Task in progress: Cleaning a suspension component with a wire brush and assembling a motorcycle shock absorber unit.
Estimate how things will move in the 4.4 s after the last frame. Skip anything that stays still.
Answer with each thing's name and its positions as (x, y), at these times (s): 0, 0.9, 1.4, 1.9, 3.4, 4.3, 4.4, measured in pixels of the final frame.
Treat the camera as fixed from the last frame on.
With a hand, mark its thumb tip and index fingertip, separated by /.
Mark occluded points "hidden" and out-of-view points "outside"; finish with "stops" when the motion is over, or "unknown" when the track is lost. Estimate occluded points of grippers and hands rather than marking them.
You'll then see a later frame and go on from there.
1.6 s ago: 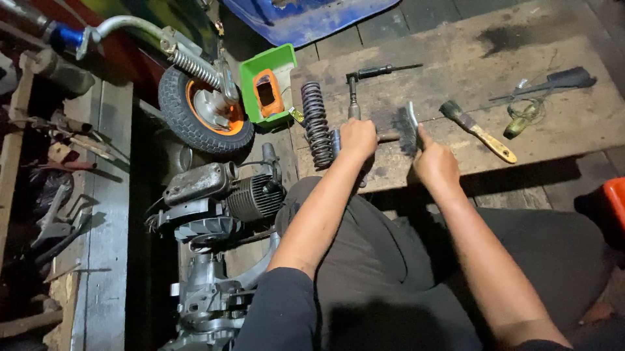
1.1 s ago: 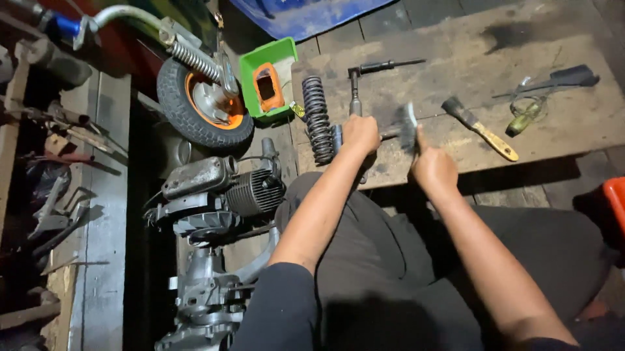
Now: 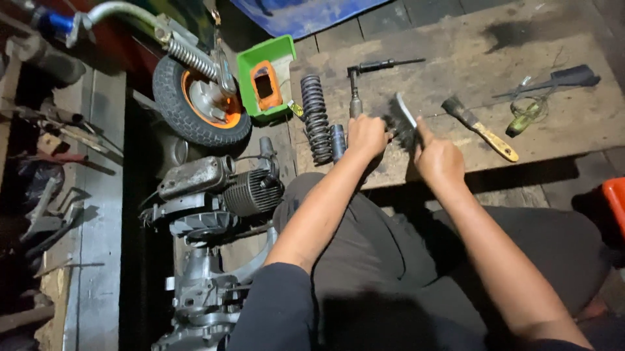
wire brush with red handle: (411, 129) (421, 120) (430, 105) (443, 127) (412, 131) (417, 134) (426, 131)
right hand: (419, 149)/(418, 121) (428, 135)/(426, 121) (432, 115)/(435, 107) (440, 138)/(444, 137) (423, 149)/(414, 127) (429, 156)/(421, 130) (435, 156)/(429, 129)

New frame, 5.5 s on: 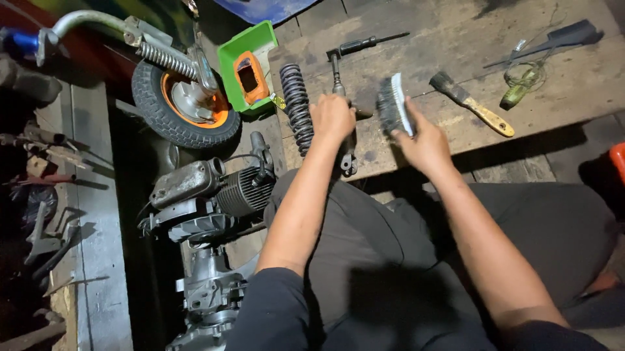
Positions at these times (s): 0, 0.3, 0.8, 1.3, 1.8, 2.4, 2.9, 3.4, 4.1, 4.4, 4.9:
wire brush with red handle: (398, 114) (379, 120) (378, 120) (387, 126) (381, 123) (390, 128) (397, 112) (391, 120) (382, 120) (384, 122) (407, 114)
short rusty metal tube: (359, 114) (353, 115) (354, 114) (357, 112) (359, 114) (361, 112) (361, 111) (361, 113) (361, 114) (361, 113) (375, 112)
left hand: (354, 111)/(346, 109) (349, 111)/(345, 106) (349, 109)/(339, 109) (350, 111)/(344, 113) (353, 109)/(343, 110) (354, 110)/(347, 113) (356, 113)/(349, 109) (356, 113)/(351, 110) (358, 111)/(347, 112) (357, 112)/(346, 111) (367, 112)/(359, 110)
right hand: (391, 138)/(403, 104) (375, 148)/(379, 114) (380, 146)/(374, 119) (391, 151)/(386, 125) (387, 150)/(382, 123) (395, 153)/(391, 126) (402, 127)/(412, 123) (396, 132)/(398, 120) (394, 141)/(385, 108) (396, 145)/(389, 113) (395, 120)/(401, 115)

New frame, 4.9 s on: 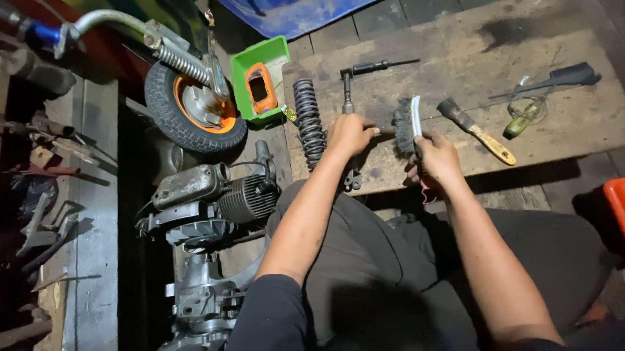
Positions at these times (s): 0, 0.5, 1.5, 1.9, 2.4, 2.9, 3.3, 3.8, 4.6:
wire brush with red handle: (414, 136) (406, 135) (391, 139) (391, 139) (391, 144) (389, 144) (430, 129) (439, 130) (439, 130)
short rusty metal tube: (383, 132) (380, 141) (372, 141) (373, 140) (372, 141) (371, 138) (379, 135) (392, 112) (362, 134)
paintbrush with yellow wooden handle: (477, 131) (477, 131) (477, 131) (477, 131) (477, 131) (477, 131) (477, 131) (473, 132) (403, 142)
left hand: (375, 131)/(368, 128) (376, 142)/(363, 135) (367, 140)/(356, 129) (364, 142)/(356, 131) (367, 140)/(357, 130) (368, 140)/(356, 129) (373, 137)/(361, 127) (384, 113)/(383, 118) (357, 131)/(350, 124)
right hand: (404, 141)/(409, 136) (410, 145)/(414, 138) (396, 151)/(399, 130) (400, 149)/(399, 126) (402, 157)/(394, 134) (403, 159)/(395, 130) (435, 137)/(442, 129) (475, 144)/(488, 140) (424, 153)/(420, 140)

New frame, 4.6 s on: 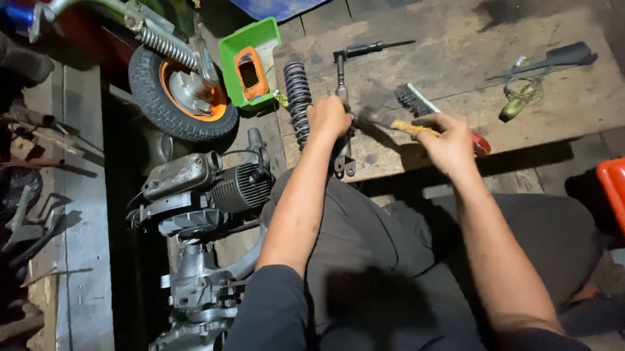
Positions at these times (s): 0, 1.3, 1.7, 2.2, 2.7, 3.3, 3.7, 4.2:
wire brush with red handle: (430, 110) (430, 110) (427, 112) (418, 113) (401, 115) (374, 121) (393, 117) (410, 122)
short rusty metal tube: (356, 119) (365, 118) (359, 117) (357, 118) (357, 122) (357, 122) (371, 117) (392, 129)
paintbrush with yellow wooden handle: (398, 126) (476, 101) stops
left hand: (351, 116)/(344, 109) (359, 115)/(360, 104) (352, 119)/(354, 110) (351, 118)/(346, 111) (350, 117)/(346, 112) (352, 119)/(348, 115) (365, 116)/(355, 112) (386, 130)/(380, 123)
right hand: (420, 136)/(415, 124) (449, 120)/(452, 114) (426, 132)/(443, 111) (419, 140)/(435, 118) (396, 132)/(402, 123) (379, 138)/(382, 108) (397, 139)/(400, 109) (418, 147)/(418, 117)

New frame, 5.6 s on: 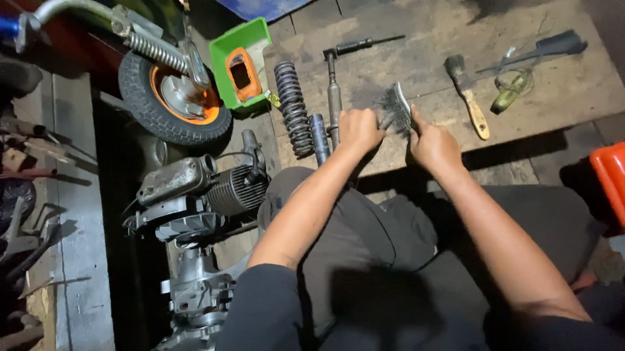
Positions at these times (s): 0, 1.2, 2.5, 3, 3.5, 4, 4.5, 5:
wire brush with red handle: (404, 115) (400, 118) (397, 128) (380, 135) (380, 136) (384, 135) (387, 132) (383, 127)
short rusty metal tube: (385, 124) (382, 126) (371, 116) (361, 121) (361, 122) (364, 124) hidden hidden
left hand: (381, 132)/(371, 129) (375, 133)/(371, 129) (359, 116)/(361, 113) (352, 117)/(347, 116) (358, 123)/(348, 118) (360, 121)/(352, 116) (369, 119)/(365, 122) (366, 117)/(362, 119)
right hand: (414, 136)/(411, 110) (406, 133)/(409, 112) (390, 158)/(402, 114) (377, 152)/(383, 131) (386, 166)/(382, 133) (390, 163)/(389, 133) (399, 149)/(391, 129) (393, 137)/(385, 122)

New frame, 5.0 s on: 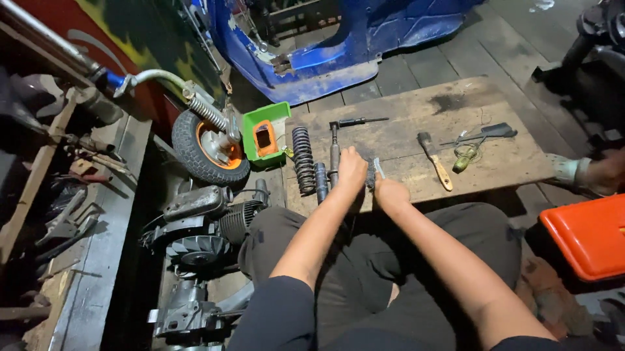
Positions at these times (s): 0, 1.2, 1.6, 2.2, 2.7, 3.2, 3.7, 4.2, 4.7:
wire brush with red handle: (375, 177) (377, 177) (379, 174) (382, 158) (391, 154) (391, 154) (388, 160) (380, 165) (384, 171)
short rusty metal tube: hidden hidden hidden (360, 157) (370, 161) (368, 168) (365, 166) (364, 171) (364, 172)
left hand: (361, 165)/(358, 168) (361, 162)/(358, 165) (361, 162)/(358, 164) (358, 155)/(349, 159) (366, 159)/(358, 161) (361, 167)/(356, 165) (359, 165)/(356, 162) (365, 171)/(360, 170) (359, 176)/(358, 173)
right hand: (383, 185)/(376, 174) (383, 184)/(379, 174) (384, 178)/(383, 173) (387, 161)/(393, 161) (392, 153)/(402, 160) (391, 159)/(396, 161) (392, 164)/(392, 167) (384, 165)/(388, 170) (388, 175)/(394, 179)

